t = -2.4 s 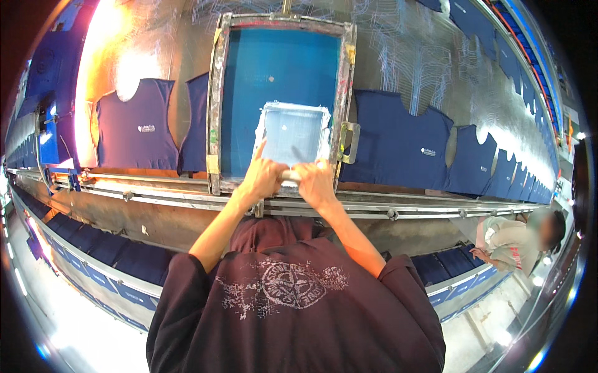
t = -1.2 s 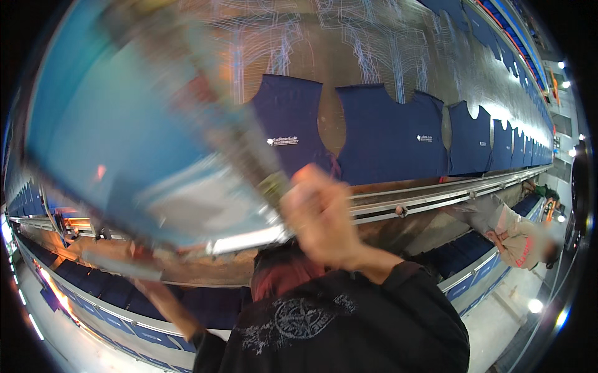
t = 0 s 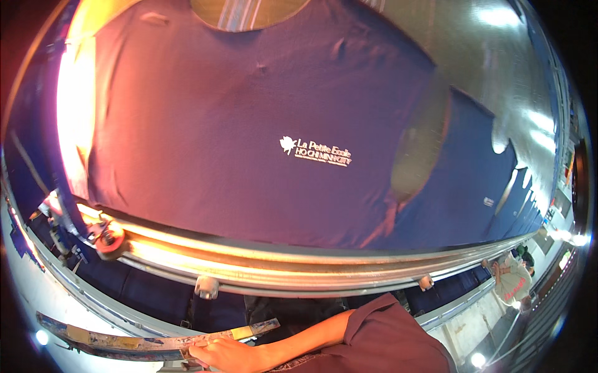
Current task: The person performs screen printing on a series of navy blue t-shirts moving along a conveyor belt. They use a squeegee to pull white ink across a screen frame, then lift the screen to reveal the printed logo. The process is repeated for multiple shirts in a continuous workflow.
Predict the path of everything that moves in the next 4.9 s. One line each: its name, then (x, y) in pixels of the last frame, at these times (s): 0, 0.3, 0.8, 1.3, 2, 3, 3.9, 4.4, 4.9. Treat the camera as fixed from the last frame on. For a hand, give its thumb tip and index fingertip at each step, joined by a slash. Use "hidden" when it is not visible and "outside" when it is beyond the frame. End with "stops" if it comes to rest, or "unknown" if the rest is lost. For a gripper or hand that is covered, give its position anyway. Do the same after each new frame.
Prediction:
screen printing frame with blue mesh: (154, 343) outside outside (85, 362) (87, 355) hidden (41, 164) (18, 187) (18, 187)
wooden-handled squeegee: hidden hidden outside (149, 355) (152, 348) (19, 228) (13, 206) (43, 206) (47, 213)
left hand: (209, 315)/(214, 309) (194, 328)/(200, 318) (152, 361)/(151, 348) (152, 361)/(148, 350) (153, 357)/(150, 344) unknown
right hand: outside/(199, 357) outside outside (79, 365)/(71, 353) (74, 355)/(66, 342) unknown

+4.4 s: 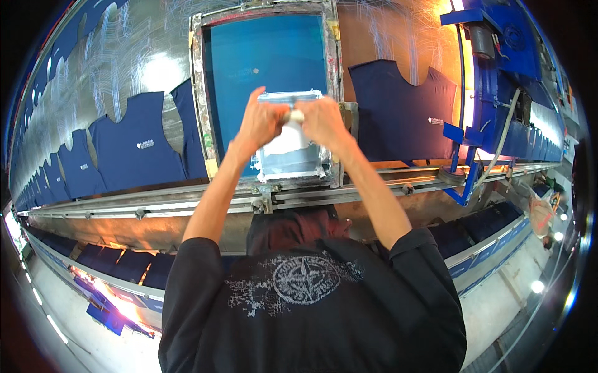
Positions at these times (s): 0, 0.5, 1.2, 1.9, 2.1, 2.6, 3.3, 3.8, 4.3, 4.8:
screen printing frame with blue mesh: (268, 93) (268, 93) (252, 98) (143, 122) (131, 126) (131, 126) (131, 127) (91, 144) (80, 152) (73, 157)
wooden-handled squeegee: (294, 115) (288, 125) (279, 173) (152, 176) (147, 140) (144, 149) (140, 143) (104, 185) (92, 182) (88, 188)
left hand: (281, 119)/(285, 121) (273, 127)/(282, 126) (261, 176)/(271, 164) (145, 179)/(147, 173) (141, 149)/(143, 141) (137, 155)/(140, 148) (132, 150)/(136, 142) (101, 189)/(100, 180) (88, 183)/(90, 174) (86, 184)/(87, 177)
right hand: (304, 122)/(302, 117) (296, 124)/(293, 123) (337, 93)/(336, 106) (179, 116)/(185, 121) (139, 124)/(144, 110) (150, 154)/(147, 148) (174, 114)/(177, 126) (115, 138)/(118, 145) (92, 146)/(97, 141) (89, 181)/(88, 179)

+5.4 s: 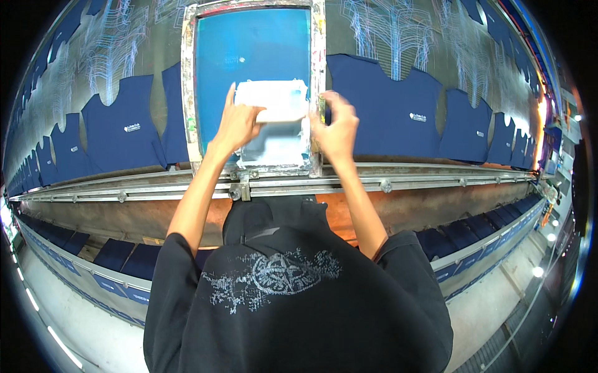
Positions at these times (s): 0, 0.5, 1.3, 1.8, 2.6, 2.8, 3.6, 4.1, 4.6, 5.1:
screen printing frame with blue mesh: (254, 84) (220, 84) (131, 107) (131, 107) (129, 106) (128, 98) (143, 87) (130, 103) (133, 105) (88, 123)
wooden-handled squeegee: (273, 113) (248, 164) (137, 150) (138, 162) (135, 110) (128, 160) (131, 164) (133, 166) (141, 152) (94, 160)
left hand: (259, 126)/(268, 112) (231, 175)/(239, 156) (131, 149)/(136, 141) (132, 160)/(138, 150) (124, 121)/(131, 113) (121, 165)/(123, 153) (120, 169)/(116, 159) (129, 169)/(129, 161) (135, 160)/(138, 154) (91, 168)/(92, 159)
right hand: (311, 116)/(325, 102) (305, 85)/(306, 94) (163, 98)/(171, 93) (148, 155)/(147, 153) (161, 103)/(183, 102) (137, 112)/(157, 107) (141, 124)/(155, 114) (161, 114)/(168, 114) (170, 91)/(175, 101) (109, 117)/(112, 124)

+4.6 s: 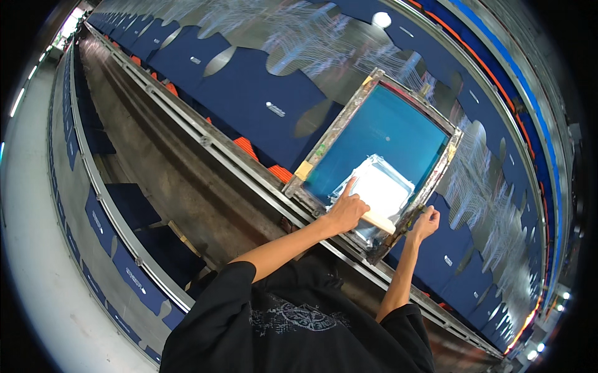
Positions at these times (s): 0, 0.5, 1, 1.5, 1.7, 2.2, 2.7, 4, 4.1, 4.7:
screen printing frame with blue mesh: (378, 163) (291, 99) (283, 89) (278, 87) (278, 87) (278, 87) (251, 69) (201, 44) stops
wooden-handled squeegee: (370, 215) (273, 143) (261, 133) (258, 128) (282, 102) (279, 111) (223, 114) (207, 50) (207, 54) (196, 67)
left hand: (352, 212)/(359, 211) (257, 143)/(269, 139) (250, 129)/(259, 127) (252, 123)/(262, 126) (269, 104)/(278, 107) (264, 108)/(273, 109) (211, 111)/(222, 106) (200, 55)/(204, 55) (202, 55)/(206, 56) (189, 67)/(195, 67)
right hand: (431, 204)/(424, 211) (341, 137)/(334, 144) (328, 122)/(328, 129) (271, 131)/(268, 129) (287, 110)/(285, 109) (305, 124)/(320, 130) (290, 97)/(281, 106) (208, 51)/(211, 49) (207, 55)/(208, 55) (200, 70)/(199, 68)

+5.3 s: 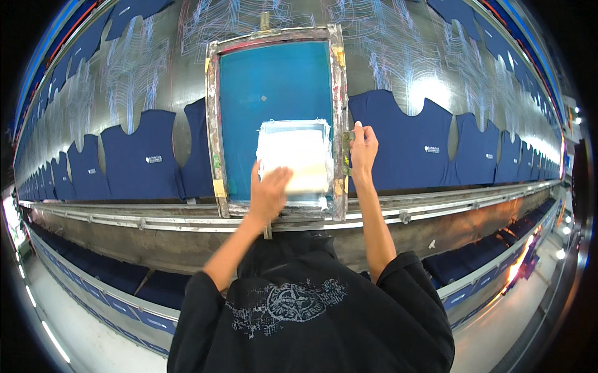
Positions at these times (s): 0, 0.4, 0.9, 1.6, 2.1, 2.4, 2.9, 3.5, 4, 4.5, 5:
screen printing frame with blue mesh: (277, 121) (167, 131) (147, 142) (144, 141) (144, 141) (155, 139) (107, 147) (96, 155) stops
wooden-handled squeegee: (295, 181) (185, 193) (161, 190) (159, 188) (157, 192) (157, 155) (113, 196) (99, 173) (93, 187) (94, 190) (91, 203)
left hand: (278, 188)/(290, 173) (175, 205)/(181, 188) (152, 199)/(156, 188) (154, 193)/(159, 187) (151, 196)/(157, 192) (148, 161)/(154, 151) (109, 202)/(109, 190) (95, 179)/(97, 172) (91, 185)/(93, 181) (95, 193)/(98, 186) (90, 207)/(88, 197)
right hand: (357, 124)/(354, 135) (225, 135)/(228, 142) (194, 136)/(199, 138) (166, 190)/(163, 188) (159, 195)/(159, 183) (192, 134)/(196, 145) (124, 151)/(127, 157) (87, 154)/(91, 145) (97, 188)/(95, 186) (92, 191)/(92, 182) (95, 158)/(98, 166)

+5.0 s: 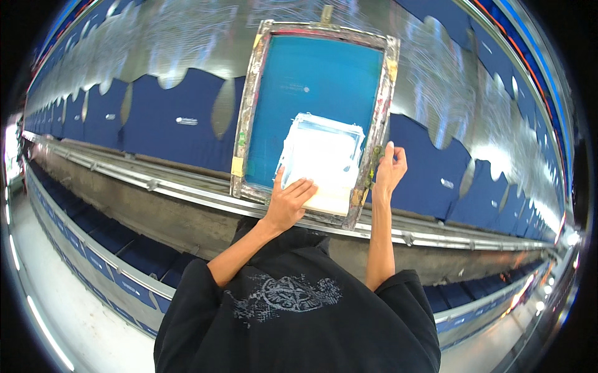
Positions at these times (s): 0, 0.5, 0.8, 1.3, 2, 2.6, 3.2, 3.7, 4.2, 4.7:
screen printing frame with blue mesh: (315, 117) (197, 96) (192, 99) (184, 98) (184, 98) (148, 95) (123, 99) stops
wooden-handled squeegee: (321, 199) (192, 160) (193, 148) (183, 161) (191, 120) (142, 151) (117, 138) (109, 140) (111, 142) (108, 124)
left hand: (301, 200)/(315, 186) (180, 163)/(187, 152) (183, 149)/(190, 142) (177, 156)/(184, 152) (178, 124)/(186, 119) (135, 154)/(139, 144) (111, 142)/(116, 137) (105, 140)/(108, 139) (108, 145)/(112, 141) (104, 126)/(107, 118)
right hand: (391, 144)/(386, 156) (245, 109)/(244, 120) (234, 106)/(243, 106) (193, 158)/(189, 154) (208, 116)/(229, 105) (179, 103)/(179, 113) (138, 102)/(145, 103) (113, 141)/(110, 138) (114, 144)/(112, 139) (131, 98)/(130, 108)

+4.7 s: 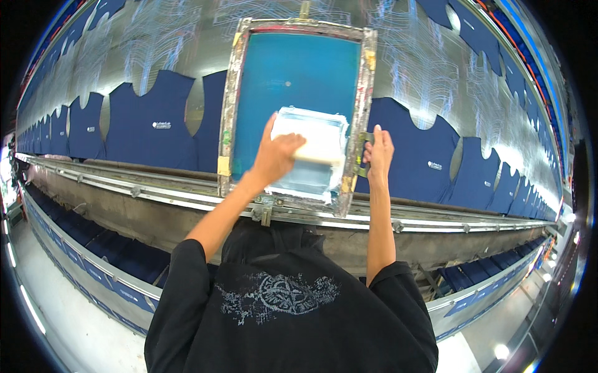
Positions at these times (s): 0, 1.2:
screen printing frame with blue mesh: (297, 109) (156, 102)
wooden-handled squeegee: (311, 151) (165, 103)
left hand: (289, 151)/(305, 141) (159, 110)/(164, 108)
right hand: (378, 127)/(373, 138) (168, 111)/(168, 104)

